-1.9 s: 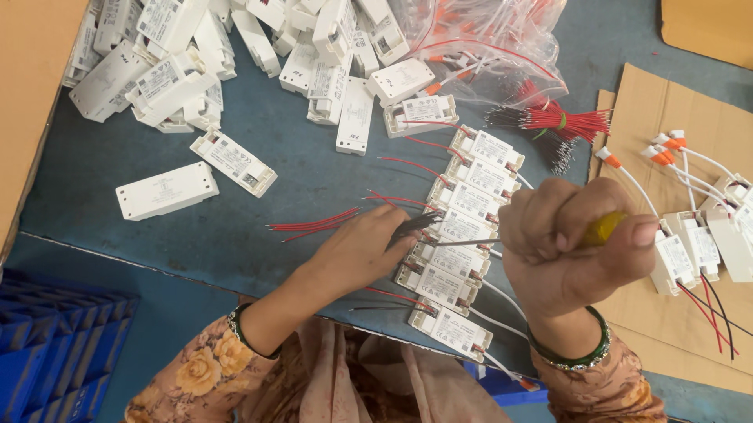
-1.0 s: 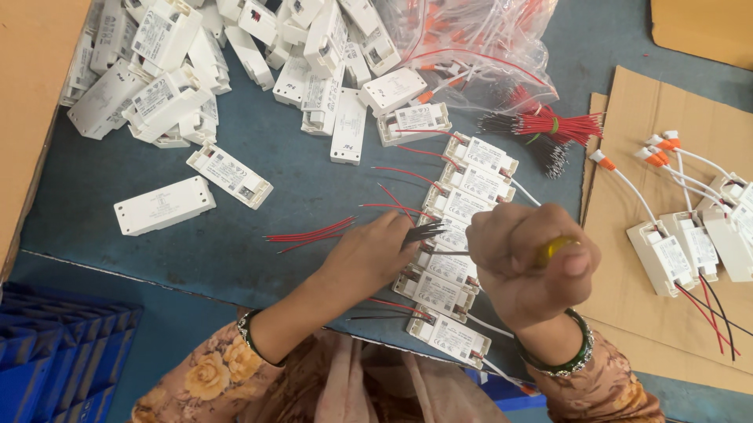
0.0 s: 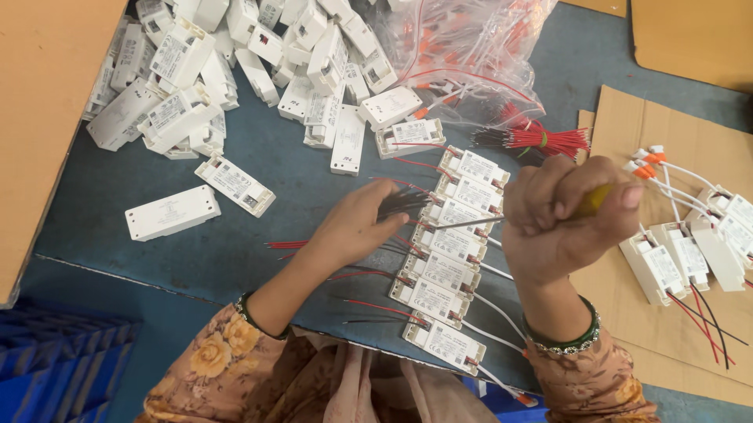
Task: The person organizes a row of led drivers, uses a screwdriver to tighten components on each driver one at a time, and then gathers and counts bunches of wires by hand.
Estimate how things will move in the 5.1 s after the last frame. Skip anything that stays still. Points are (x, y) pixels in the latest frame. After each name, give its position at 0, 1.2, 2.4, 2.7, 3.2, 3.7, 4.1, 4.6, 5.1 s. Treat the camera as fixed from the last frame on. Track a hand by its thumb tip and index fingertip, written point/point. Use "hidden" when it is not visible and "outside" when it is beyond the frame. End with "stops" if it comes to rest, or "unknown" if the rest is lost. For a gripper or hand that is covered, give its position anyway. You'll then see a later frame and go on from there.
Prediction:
yellow-handled screwdriver: (541, 211) (522, 225) (553, 179) (551, 179) (533, 183) (575, 172) (586, 167) (570, 165) (560, 168)
bunch of short black wires: (400, 203) (415, 221) (419, 178) (423, 184) (427, 187) (420, 168) (455, 141) (438, 156) (438, 161)
left hand: (406, 217)/(396, 195) (417, 233)/(406, 218) (420, 191)/(415, 185) (422, 194)/(418, 181) (421, 196)/(416, 184) (422, 179)/(420, 170) (452, 148)/(444, 139) (436, 176)/(432, 169) (441, 175)/(432, 167)
right hand: (646, 189)/(565, 214) (601, 212)/(538, 234) (650, 151)/(574, 182) (658, 150)/(575, 182) (622, 156)/(556, 188) (686, 158)/(599, 175) (697, 152)/(610, 166) (663, 135)/(589, 164) unknown

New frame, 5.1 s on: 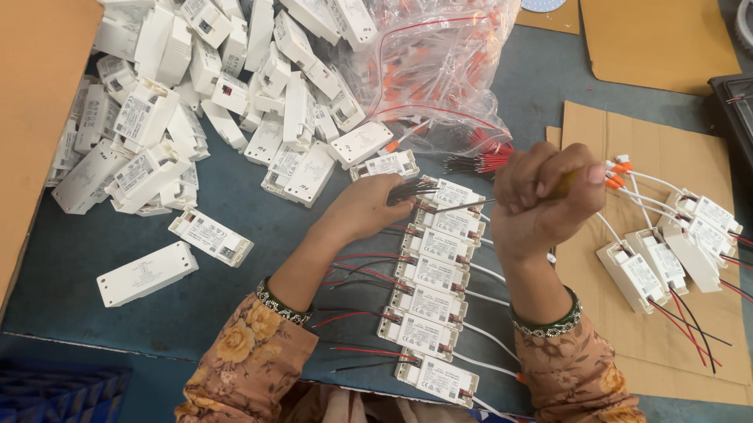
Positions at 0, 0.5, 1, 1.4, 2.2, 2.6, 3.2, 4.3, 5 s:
yellow-handled screwdriver: (518, 198) (509, 202) (509, 203) (557, 150) (513, 146) (513, 147) (505, 154) outside (379, 332)
bunch of short black wires: (407, 190) (409, 193) (411, 191) (409, 131) (415, 157) (419, 159) (423, 168) (384, 98) (257, 221)
left hand: (411, 204)/(403, 195) (413, 202)/(403, 191) (416, 202)/(407, 185) (411, 149)/(405, 138) (417, 178)/(406, 162) (416, 174)/(406, 156) (418, 179)/(410, 164) (383, 112)/(377, 105) (256, 245)/(264, 236)

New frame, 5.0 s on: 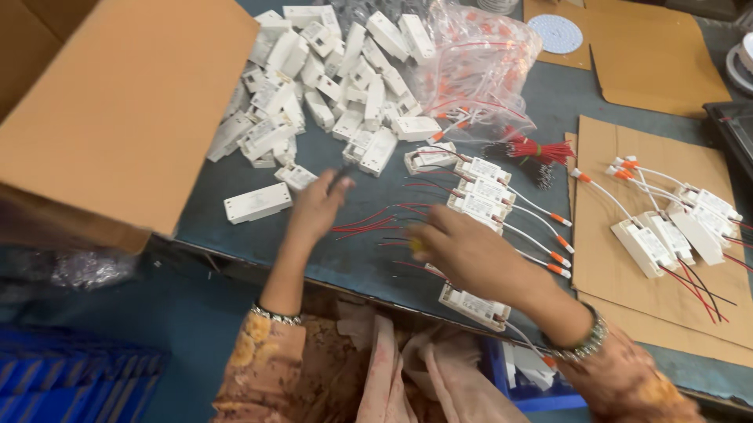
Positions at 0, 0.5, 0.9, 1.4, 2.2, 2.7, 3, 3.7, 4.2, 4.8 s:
yellow-handled screwdriver: (429, 249) (487, 237) (572, 275) (413, 236) (303, 149) stops
bunch of short black wires: (341, 176) (377, 191) (368, 196) stops
bunch of wired white LED drivers: (475, 229) (475, 229) (475, 229) (475, 229) (475, 229) (476, 241) (478, 237) (483, 230) (501, 229) (653, 218)
left hand: (346, 180)/(347, 183) (373, 200)/(367, 191) (371, 210)/(365, 193) (422, 262)/(432, 265) (366, 204)/(353, 178) (368, 222)/(358, 201) (363, 219)/(354, 201) (374, 224)/(371, 213) (377, 217)/(372, 209) (378, 217)/(374, 210)
right hand: (421, 260)/(410, 233) (457, 249)/(448, 224) (539, 293)/(527, 282) (432, 320)/(413, 307) (507, 332)/(506, 253) (517, 292)/(516, 269) (526, 261)/(535, 221) (522, 216)/(538, 206) (550, 209)/(566, 200) (751, 182)/(752, 170)

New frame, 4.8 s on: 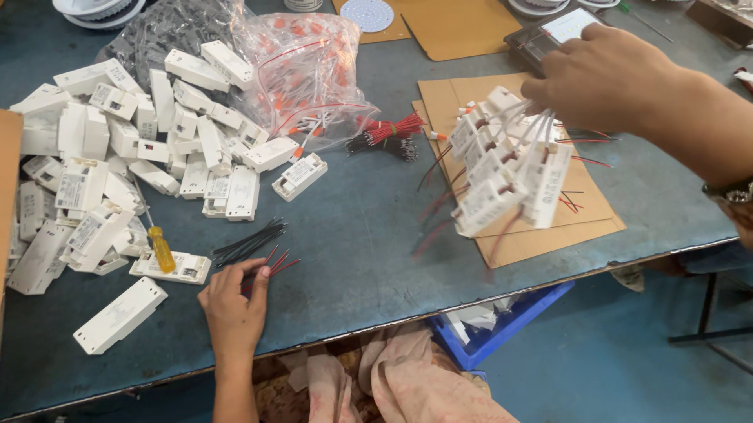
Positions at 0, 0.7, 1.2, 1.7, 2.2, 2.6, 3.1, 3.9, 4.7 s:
bunch of wired white LED drivers: (506, 162) (528, 54) (519, 110) (512, 121) stops
white LED driver: (300, 176) (300, 176) (300, 176) (300, 176) (297, 182) (289, 190) (304, 196) (399, 259) (407, 296)
white LED driver: (271, 154) (271, 154) (271, 154) (271, 154) (271, 154) (273, 163) (291, 173) (401, 235) (401, 269)
white LED driver: (242, 193) (242, 193) (242, 193) (242, 193) (242, 193) (242, 193) (242, 193) (235, 200) (347, 248)
white LED driver: (218, 193) (218, 193) (218, 193) (218, 193) (218, 193) (218, 193) (218, 193) (191, 188) (348, 220)
left hand: (269, 270)/(263, 264) (264, 275)/(258, 271) (268, 275)/(262, 270) (259, 284)/(253, 277) (265, 297)/(251, 287) (265, 301)/(252, 292) (266, 291)/(251, 281) (252, 208)/(207, 185) (349, 273)/(344, 227)
right hand: (554, 107)/(552, 96) (630, 25)/(619, 12) (560, 133)/(575, 120) (412, 177)/(407, 153) (312, 189)/(293, 165) (296, 206)/(272, 150) (307, 211)/(291, 156) (399, 276)/(401, 215) (418, 321)/(394, 256)

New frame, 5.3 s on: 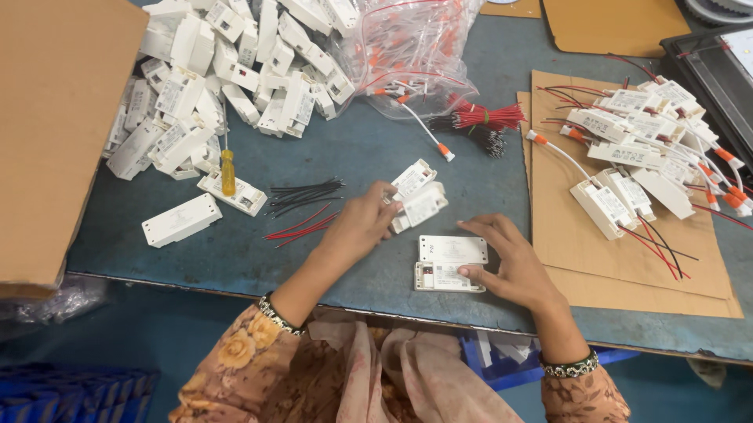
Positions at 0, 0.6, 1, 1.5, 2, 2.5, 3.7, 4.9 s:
white LED driver: (449, 277) (447, 276) (447, 276) (447, 276) (445, 285) (426, 268) (456, 249) (447, 254)
white LED driver: (453, 249) (450, 248) (455, 236) (446, 245) (453, 244) (453, 266) (441, 223) (450, 228)
white LED driver: (419, 207) (428, 198) (425, 197) (425, 197) (425, 197) (425, 197) (436, 203) (450, 204)
white LED driver: (409, 181) (410, 178) (402, 183) (402, 183) (402, 183) (402, 183) (430, 182) (442, 180)
white LED driver: (232, 192) (232, 192) (232, 192) (232, 192) (232, 192) (232, 192) (232, 192) (209, 195)
white LED driver: (181, 220) (181, 220) (181, 220) (181, 220) (181, 220) (181, 220) (181, 220) (201, 218)
left hand: (400, 211)/(391, 194) (413, 199)/(422, 184) (418, 259)/(426, 224) (428, 287)/(428, 226) (428, 303)/(429, 267) (439, 328)/(412, 256) (441, 276)/(450, 271) (224, 234)/(209, 176)
right hand: (460, 273)/(462, 225) (462, 260)/(461, 234) (471, 242)/(471, 219) (469, 223)/(473, 221) (456, 259)/(457, 237) (434, 283)/(460, 250) (435, 193)/(431, 164) (473, 289)/(481, 273)

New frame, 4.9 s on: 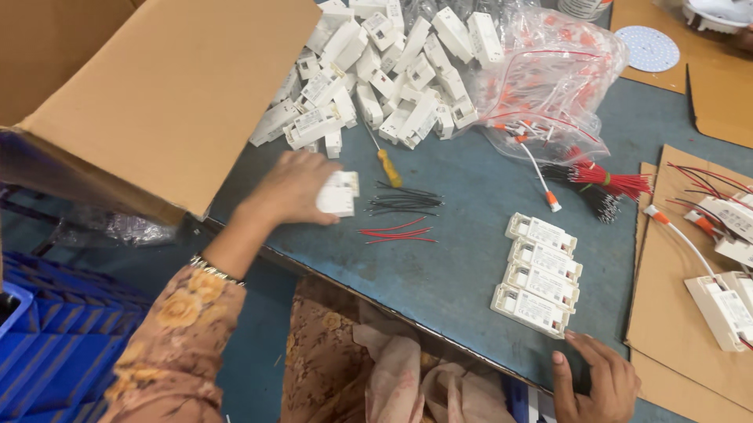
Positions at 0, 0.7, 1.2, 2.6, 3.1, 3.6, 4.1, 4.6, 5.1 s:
yellow-handled screwdriver: (382, 155) (382, 155) (382, 155) (382, 155) (382, 155) (382, 155) (420, 173) (524, 205) outside
white LED driver: (531, 310) (531, 310) (531, 310) (534, 281) (538, 280) (519, 278) (524, 283) stops
white LED driver: (541, 283) (541, 283) (541, 283) (536, 256) (546, 257) (533, 254) (540, 264) stops
white LED driver: (545, 260) (545, 260) (545, 260) (542, 235) (549, 235) (537, 233) (544, 241) stops
white LED driver: (541, 234) (541, 234) (541, 234) (543, 212) (547, 214) (540, 213) (544, 219) stops
white LED driver: (333, 182) (463, 356) (450, 337) (520, 329) (511, 331) stops
white LED driver: (324, 201) (509, 356) (540, 347) (531, 304) (531, 303) (515, 302) (520, 307) stops
left hand: (334, 221)/(337, 166) (449, 327)/(481, 338) (436, 312)/(466, 304) (527, 354)/(554, 326) (519, 317)/(517, 252) (491, 193)/(498, 189) (416, 182)/(431, 166) (486, 193)/(507, 188) (690, 260)/(732, 249)
right hand: (556, 354)/(570, 341) (512, 368)/(521, 334) (527, 364)/(530, 339) (514, 248)/(528, 208) (617, 238)/(592, 209) (595, 237)/(565, 209) (626, 235)/(606, 216) (565, 247)/(575, 216) (717, 259)/(702, 231)

